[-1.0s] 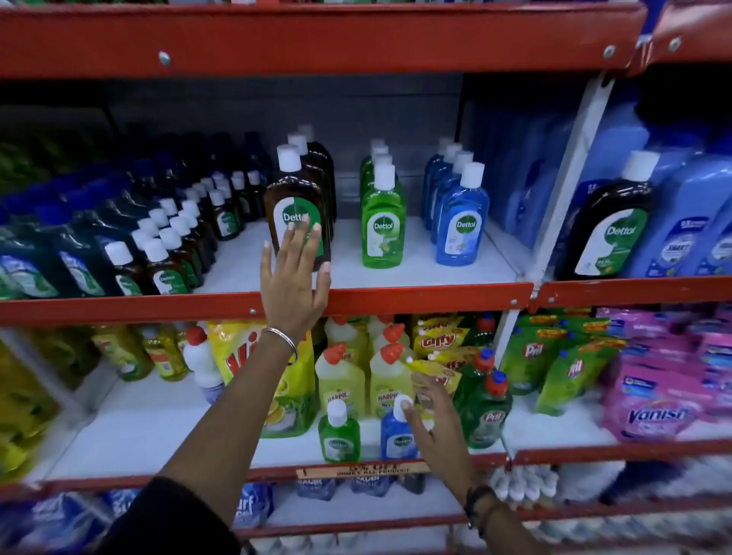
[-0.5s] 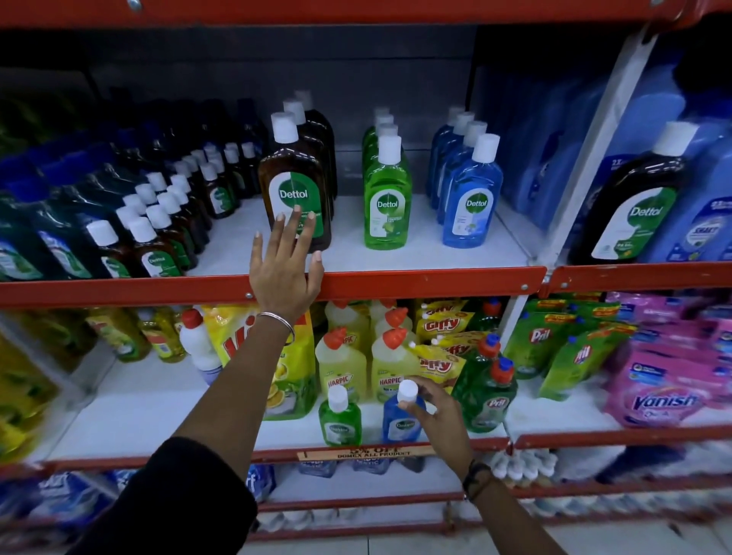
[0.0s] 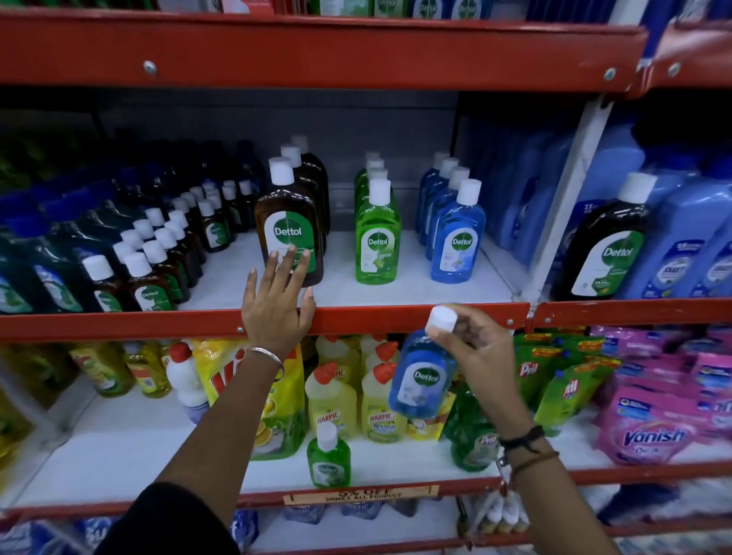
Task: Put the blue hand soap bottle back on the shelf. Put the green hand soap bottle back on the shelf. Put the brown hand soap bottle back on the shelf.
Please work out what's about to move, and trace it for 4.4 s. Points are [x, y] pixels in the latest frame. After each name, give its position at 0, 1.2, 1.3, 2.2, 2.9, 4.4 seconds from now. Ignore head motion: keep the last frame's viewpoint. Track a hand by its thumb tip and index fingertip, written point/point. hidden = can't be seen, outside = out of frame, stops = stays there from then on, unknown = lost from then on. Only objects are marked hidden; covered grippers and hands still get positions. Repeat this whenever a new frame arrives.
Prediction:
blue Dettol bottle: [423, 368] [466, 258] [469, 252] stops
green Dettol bottle: [329, 459] [329, 459] [329, 459] [327, 455] [375, 263] [383, 257]
left hand: [305, 288]/[302, 252] [306, 290]/[300, 255] [307, 290]/[301, 255] [281, 290]/[276, 258] stops
right hand: [430, 333]/[437, 312] [468, 217]/[480, 198] [469, 226]/[490, 204] [317, 444]/[321, 422] [380, 214]/[396, 182] [580, 237]/[675, 229]

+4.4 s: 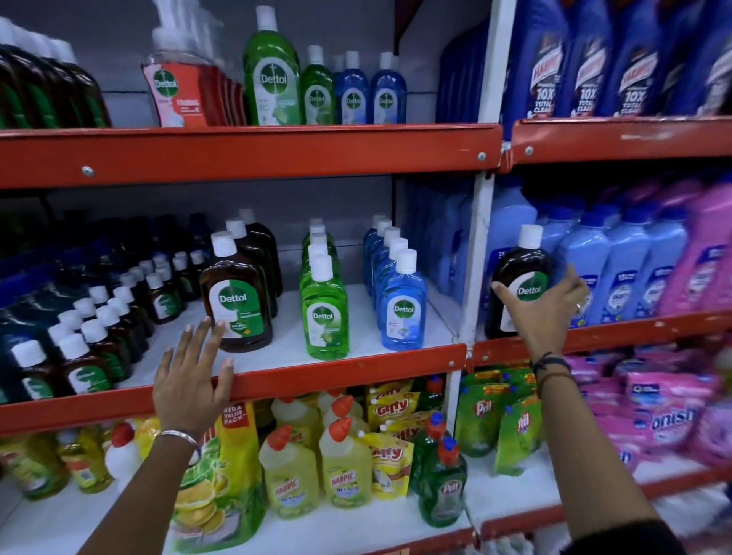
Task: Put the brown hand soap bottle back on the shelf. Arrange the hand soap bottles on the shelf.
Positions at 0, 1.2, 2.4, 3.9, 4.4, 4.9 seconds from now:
brown Dettol bottle: [519, 286] [324, 305] [226, 316] stops
left hand: [230, 358]/[220, 327] [181, 364]/[169, 331] [179, 339]/[174, 307] [284, 304]/[297, 281] [288, 313]/[297, 292] [373, 294]/[385, 281]
right hand: [495, 281]/[568, 268] [272, 315]/[365, 276] [247, 309]/[273, 298] [354, 305]/[340, 294] [381, 308]/[369, 295] [451, 299]/[422, 294]

